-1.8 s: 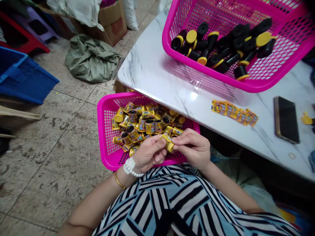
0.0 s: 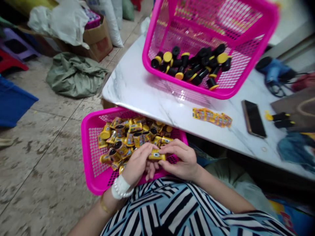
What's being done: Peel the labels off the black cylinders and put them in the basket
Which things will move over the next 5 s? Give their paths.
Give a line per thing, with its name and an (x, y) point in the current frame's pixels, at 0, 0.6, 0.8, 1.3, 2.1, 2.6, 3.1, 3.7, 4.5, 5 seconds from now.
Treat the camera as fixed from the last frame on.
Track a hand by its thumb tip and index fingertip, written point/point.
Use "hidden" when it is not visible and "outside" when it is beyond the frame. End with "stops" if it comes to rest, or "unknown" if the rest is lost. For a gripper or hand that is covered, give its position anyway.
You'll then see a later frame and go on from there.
yellow-labelled cylinder: (157, 155) (178, 131) (171, 133) (171, 133) hidden hidden hidden hidden hidden hidden
yellow printed label sleeve: (196, 113) (196, 113) (196, 113) (197, 111) (172, 123) (157, 133) (150, 137) (146, 139) (145, 144) (149, 144)
left hand: (154, 144)/(158, 150) (161, 145)/(159, 145) (163, 151)/(161, 150) (166, 145)/(164, 146) (174, 127)/(168, 125) (155, 136)/(152, 140) (140, 136)/(146, 137) (145, 141)/(142, 140) (140, 141)/(138, 146) (143, 142)/(143, 142)
right hand: (163, 157)/(160, 152) (180, 143)/(181, 134) (193, 131)/(195, 121) (199, 111)/(199, 114) (179, 124)/(175, 123) (159, 134)/(162, 138) (155, 131)/(157, 140) (147, 142)/(150, 147) (147, 61)/(154, 60) (151, 59)/(155, 54)

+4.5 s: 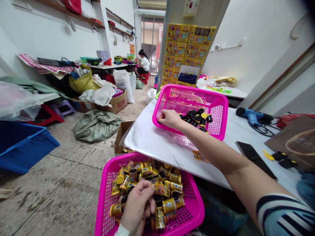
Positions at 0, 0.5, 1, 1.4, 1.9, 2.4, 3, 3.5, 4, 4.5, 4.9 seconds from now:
black cylinder with yellow cap: (160, 119) (162, 119) (176, 150) (177, 174) (172, 179) (170, 184) (166, 190) (165, 189) (167, 191) (164, 193) (166, 201)
yellow printed label sleeve: (158, 188) (162, 189) (159, 187) (160, 184) (161, 183) (162, 185) (161, 189) (162, 188) (165, 190) (162, 193) (165, 201)
left hand: (155, 184)/(151, 191) (157, 186)/(156, 188) (157, 184)/(155, 190) (157, 180)/(155, 186) (160, 179)/(157, 183) (161, 180)/(160, 185) (168, 190)/(166, 183) (167, 190)/(165, 185) (171, 195)/(172, 184) (165, 193)/(165, 189) (162, 190)/(163, 199)
right hand: (157, 121)/(162, 119) (160, 119)/(162, 116) (179, 154)/(172, 148) (178, 180)/(175, 166) (174, 186)/(172, 174) (170, 191)/(169, 178) (171, 197)/(167, 179) (174, 195)/(169, 186) (172, 198)/(172, 187) (169, 201)/(168, 191) (171, 208)/(167, 195)

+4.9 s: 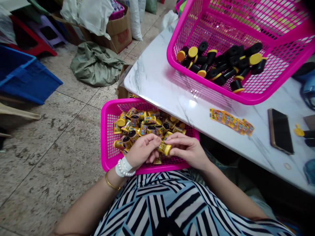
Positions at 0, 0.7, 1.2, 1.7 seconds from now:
black cylinder with yellow cap: (164, 148) (168, 148) (188, 128) (188, 128)
yellow printed label sleeve: (163, 147) (167, 147) (187, 127) (187, 127)
left hand: (162, 139)/(161, 145) (166, 138)/(167, 147) (172, 133)/(166, 131) (179, 131)/(173, 129)
right hand: (168, 154)/(166, 144) (170, 152)/(170, 145) (201, 125)/(198, 117) (218, 110)/(215, 108)

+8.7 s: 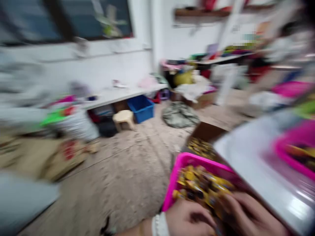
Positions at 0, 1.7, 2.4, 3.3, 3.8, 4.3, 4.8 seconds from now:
yellow printed label sleeve: hidden (277, 228) (260, 217) (257, 198) (264, 198) (260, 200) (269, 204)
black cylinder with yellow cap: hidden outside outside outside outside (299, 215) (300, 216)
left hand: (223, 231)/(222, 228) (273, 224)/(254, 223) (264, 214)/(250, 212) (261, 199)/(249, 196) (265, 200)/(253, 195) (262, 197)/(250, 194) (264, 200)/(253, 190)
right hand: (226, 199)/(225, 200) outside/(307, 235) outside outside (311, 223)/(313, 207) (284, 221)/(295, 212) (276, 220)/(293, 212)

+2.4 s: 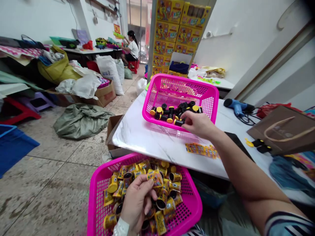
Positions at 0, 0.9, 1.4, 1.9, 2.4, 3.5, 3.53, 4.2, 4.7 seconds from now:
yellow printed label sleeve: (155, 179) (148, 168) (150, 165) (149, 168) (152, 168) (157, 172) (157, 173) (162, 183) hidden
black cylinder with yellow cap: (179, 123) (174, 142) (162, 157) (158, 166) (158, 167) (159, 171) (159, 172) (163, 182) hidden
left hand: (154, 177)/(152, 181) (148, 169)/(146, 170) (149, 167)/(146, 168) (148, 166)/(145, 169) (148, 170)/(145, 163) (162, 178)/(160, 164) (161, 178)/(159, 164) (159, 174)/(161, 183) (155, 168)/(144, 159)
right hand: (181, 125)/(179, 122) (175, 141)/(171, 136) (164, 163)/(163, 150) (160, 171)/(161, 159) (157, 177)/(160, 162) (163, 181)/(162, 169) (162, 181)/(161, 169) (162, 187)/(159, 176) (184, 113)/(185, 111)

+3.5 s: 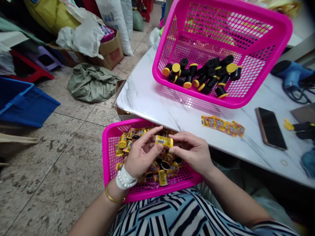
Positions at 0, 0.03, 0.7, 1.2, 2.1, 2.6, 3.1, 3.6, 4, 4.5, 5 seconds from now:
yellow printed label sleeve: (163, 141) (163, 142) (167, 152) hidden hidden hidden hidden hidden hidden hidden hidden
black cylinder with yellow cap: (166, 142) (166, 142) (169, 153) hidden hidden hidden hidden hidden hidden hidden hidden
black cylinder with yellow cap: hidden hidden hidden (213, 74) (187, 110) (190, 109) stops
yellow printed label sleeve: (205, 121) (205, 121) (205, 121) (205, 121) (205, 121) (205, 121) (208, 119) (175, 135) (178, 140) (174, 147) (170, 156)
left hand: (168, 148)/(167, 134) (167, 147)/(166, 134) (165, 144)/(167, 152) (162, 137)/(150, 126) (161, 147)/(159, 143) (163, 149)/(161, 146) (172, 148)/(170, 147) (169, 142)/(166, 145) (161, 137)/(160, 140) (172, 148)/(170, 141) (168, 147)/(165, 152)
right hand: (169, 150)/(169, 139) (168, 151)/(168, 139) (167, 156)/(165, 145) (212, 74)/(212, 71) (193, 110)/(189, 108) (198, 111)/(201, 98) (206, 123)/(204, 125) (175, 146)/(172, 140) (191, 146)/(186, 143) (177, 145)/(174, 145) (170, 149)/(172, 155)

